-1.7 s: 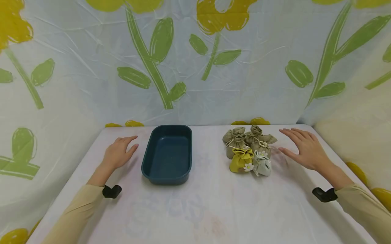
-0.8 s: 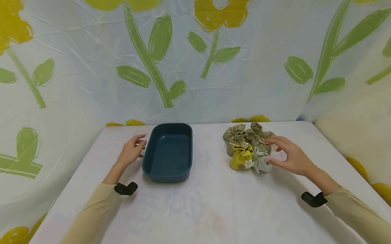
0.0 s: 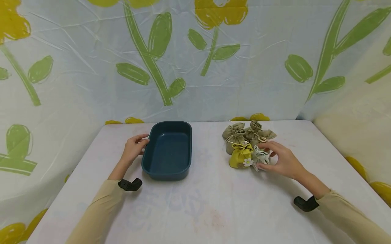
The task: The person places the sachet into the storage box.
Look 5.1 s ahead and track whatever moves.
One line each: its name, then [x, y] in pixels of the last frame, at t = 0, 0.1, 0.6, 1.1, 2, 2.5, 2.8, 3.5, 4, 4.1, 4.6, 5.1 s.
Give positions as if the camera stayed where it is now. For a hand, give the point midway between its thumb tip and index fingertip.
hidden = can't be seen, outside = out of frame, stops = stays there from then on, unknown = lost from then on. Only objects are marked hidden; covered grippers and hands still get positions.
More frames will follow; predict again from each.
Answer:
white drawstring sachet: [261, 159] [261, 159] [261, 160] [262, 159] [264, 156] [266, 148] [268, 146] [263, 139] [252, 132] [248, 130] [225, 124] [205, 122]
right hand: [264, 157] [264, 157] [267, 155] [269, 153] [272, 149] [276, 143] [278, 140] [273, 134] [258, 124] [254, 123] [231, 117] [211, 114]

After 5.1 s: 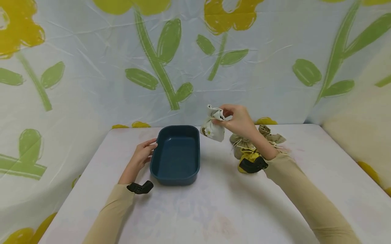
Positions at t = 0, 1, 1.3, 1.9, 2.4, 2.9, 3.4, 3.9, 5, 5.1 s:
white drawstring sachet: [214, 126] [184, 125] [178, 125] [174, 131] [173, 134] stops
right hand: [220, 118] [188, 116] [182, 117] [178, 125] [177, 128] [178, 129] [179, 128] [185, 124] [208, 124] [211, 124]

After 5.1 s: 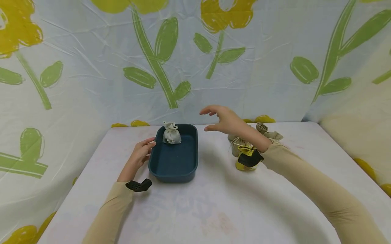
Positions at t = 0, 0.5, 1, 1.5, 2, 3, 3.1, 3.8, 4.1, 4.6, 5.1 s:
yellow drawstring sachet: [245, 159] [245, 159] [245, 159] [245, 159] [245, 159] [246, 157] [245, 157] [236, 153] [227, 148] [211, 138] [194, 132]
right hand: [208, 122] [227, 125] [243, 131] [253, 137] [256, 143] [256, 153] [257, 154] [248, 148] [239, 142] [221, 132] [203, 124]

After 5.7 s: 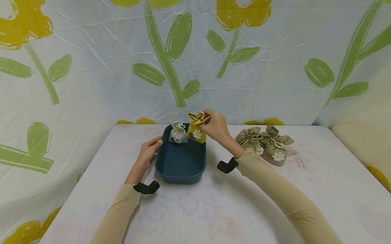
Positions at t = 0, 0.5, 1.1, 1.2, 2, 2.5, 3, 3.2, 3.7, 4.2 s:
right hand: [204, 120] [202, 118] [202, 121] [202, 122] [202, 122] [201, 125] [204, 124] [207, 124] [218, 125] [235, 128]

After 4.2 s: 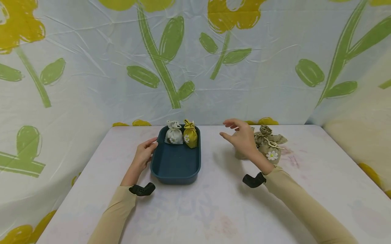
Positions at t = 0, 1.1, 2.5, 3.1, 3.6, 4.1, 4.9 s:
right hand: [228, 128] [276, 135] [283, 142] [277, 146] [277, 148] [279, 147] [283, 145]

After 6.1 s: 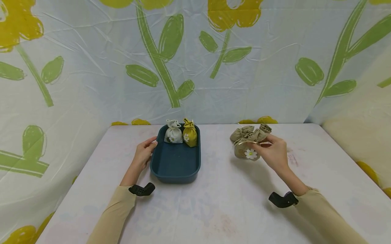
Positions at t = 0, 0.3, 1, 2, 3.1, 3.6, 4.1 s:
beige sachet with daisy: [250, 148] [238, 145] [220, 135] [185, 132] [171, 139] [170, 140] [171, 142]
right hand: [259, 141] [247, 140] [228, 132] [190, 125] [176, 135] stops

